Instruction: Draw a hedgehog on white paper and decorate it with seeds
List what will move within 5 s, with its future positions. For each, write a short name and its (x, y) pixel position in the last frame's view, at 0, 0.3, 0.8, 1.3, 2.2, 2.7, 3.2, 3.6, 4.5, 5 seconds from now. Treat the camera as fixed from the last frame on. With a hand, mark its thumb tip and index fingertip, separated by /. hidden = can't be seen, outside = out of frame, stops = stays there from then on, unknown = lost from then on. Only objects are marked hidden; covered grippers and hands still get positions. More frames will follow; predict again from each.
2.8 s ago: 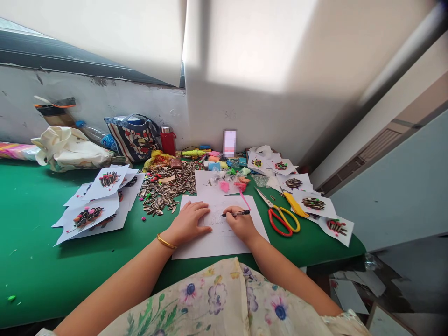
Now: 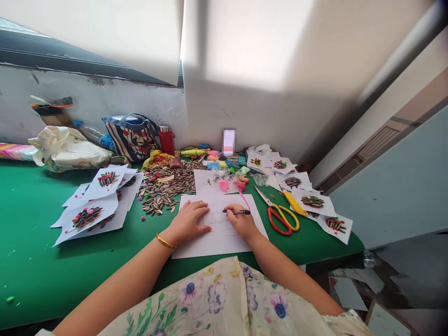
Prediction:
right hand: (229, 211)/(224, 210) (229, 212)/(224, 210) (230, 213)/(224, 213) (231, 214)/(225, 215) (232, 215)/(227, 217) (233, 216)/(228, 218) (234, 210)/(229, 208) (232, 208)/(228, 207) (232, 210)/(227, 210) (233, 211)/(228, 211)

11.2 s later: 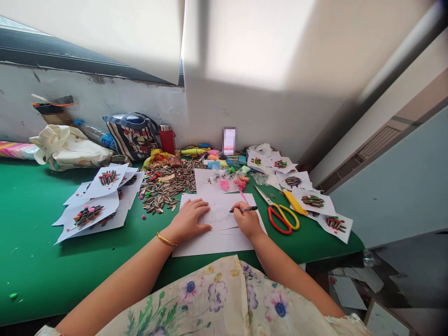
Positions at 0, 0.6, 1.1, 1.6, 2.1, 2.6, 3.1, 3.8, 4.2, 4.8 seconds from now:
black pen: (244, 209) (244, 210) (245, 210) (245, 210) (243, 210) (240, 210) (238, 209) (238, 209) (240, 198) (239, 206)
right hand: (237, 210)/(232, 211) (237, 211)/(233, 213) (238, 212)/(234, 214) (238, 210)/(233, 212) (236, 205)/(233, 200) (234, 206)/(230, 201) (232, 207)/(229, 202) (231, 207)/(228, 202) (235, 196)/(231, 191) (242, 202)/(233, 196)

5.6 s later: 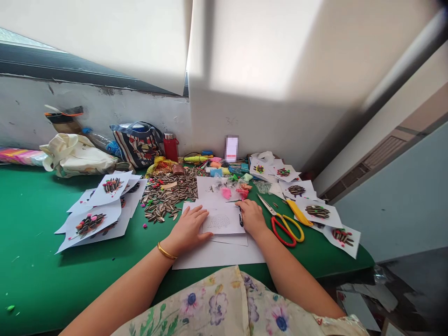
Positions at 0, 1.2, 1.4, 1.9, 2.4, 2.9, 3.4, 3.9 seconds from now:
right hand: (244, 210)/(236, 205) (245, 210)/(239, 207) (241, 209)/(238, 208) (243, 205)/(241, 206) (240, 204)/(241, 205) (235, 209)/(234, 198) (235, 208)/(234, 210) (237, 206)/(234, 210)

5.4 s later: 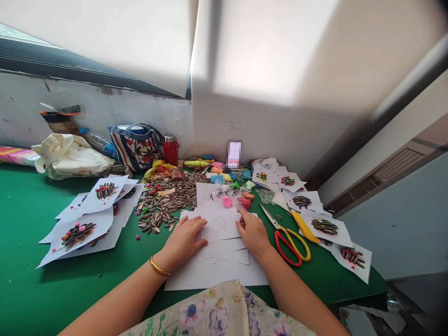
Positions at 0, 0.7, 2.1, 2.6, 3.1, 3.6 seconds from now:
left hand: (205, 242)/(209, 223) (203, 242)/(208, 225) (202, 222)/(205, 221) (207, 224)/(211, 219) (212, 228)/(214, 224) (211, 226)/(212, 223)
right hand: (240, 222)/(237, 211) (223, 188)/(225, 185) (221, 225)/(219, 220) (221, 227)/(219, 221) (218, 228)/(218, 225) (221, 223)/(221, 221)

